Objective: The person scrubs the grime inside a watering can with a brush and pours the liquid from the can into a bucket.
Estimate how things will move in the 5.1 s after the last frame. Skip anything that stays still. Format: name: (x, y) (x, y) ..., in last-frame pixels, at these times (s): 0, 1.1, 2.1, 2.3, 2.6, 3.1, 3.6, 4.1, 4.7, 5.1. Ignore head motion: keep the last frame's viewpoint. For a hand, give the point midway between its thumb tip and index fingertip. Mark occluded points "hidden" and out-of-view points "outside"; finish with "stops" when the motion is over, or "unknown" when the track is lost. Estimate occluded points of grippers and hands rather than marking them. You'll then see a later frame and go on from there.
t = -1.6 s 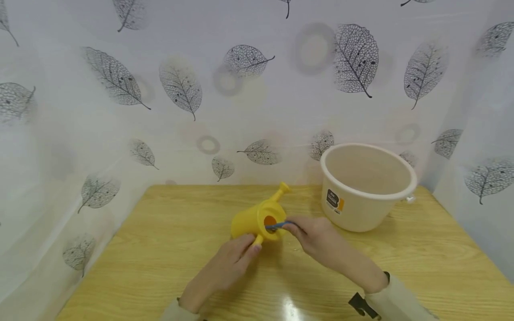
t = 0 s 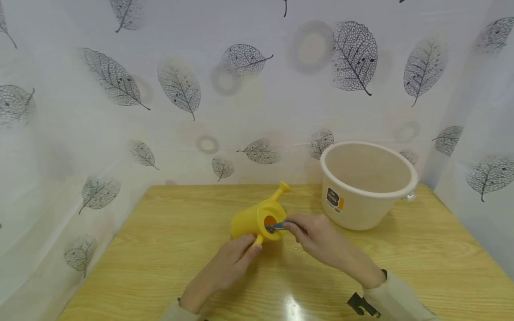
right hand: (284, 229) (286, 224) (292, 221) (295, 218) (289, 219) (294, 217) (290, 216) (295, 213) (290, 216) (296, 216)

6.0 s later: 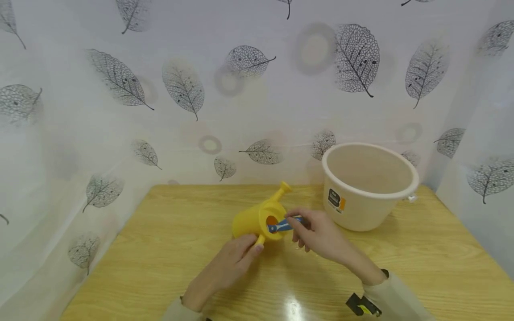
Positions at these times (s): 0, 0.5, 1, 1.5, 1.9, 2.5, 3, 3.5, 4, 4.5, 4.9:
right hand: (284, 223) (287, 231) (288, 237) (286, 237) (286, 236) (288, 236) (287, 236) (287, 232) (286, 228) (283, 223) (284, 224)

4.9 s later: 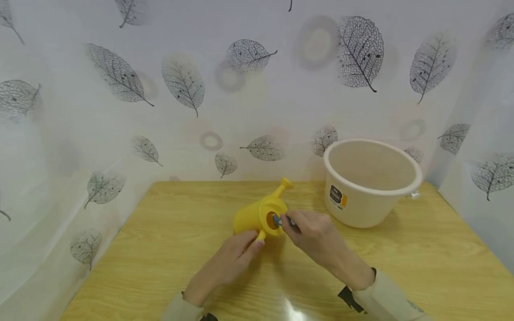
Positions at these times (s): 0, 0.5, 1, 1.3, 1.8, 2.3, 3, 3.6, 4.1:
right hand: (286, 221) (286, 222) (284, 229) (284, 227) (287, 225) (286, 220) (287, 217) (287, 220) (296, 211)

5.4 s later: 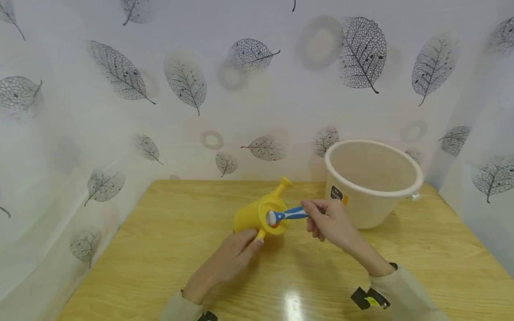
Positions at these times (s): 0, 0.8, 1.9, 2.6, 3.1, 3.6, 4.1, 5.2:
right hand: (300, 212) (291, 215) (293, 217) (283, 217) (290, 224) (290, 226) (286, 223) (286, 223)

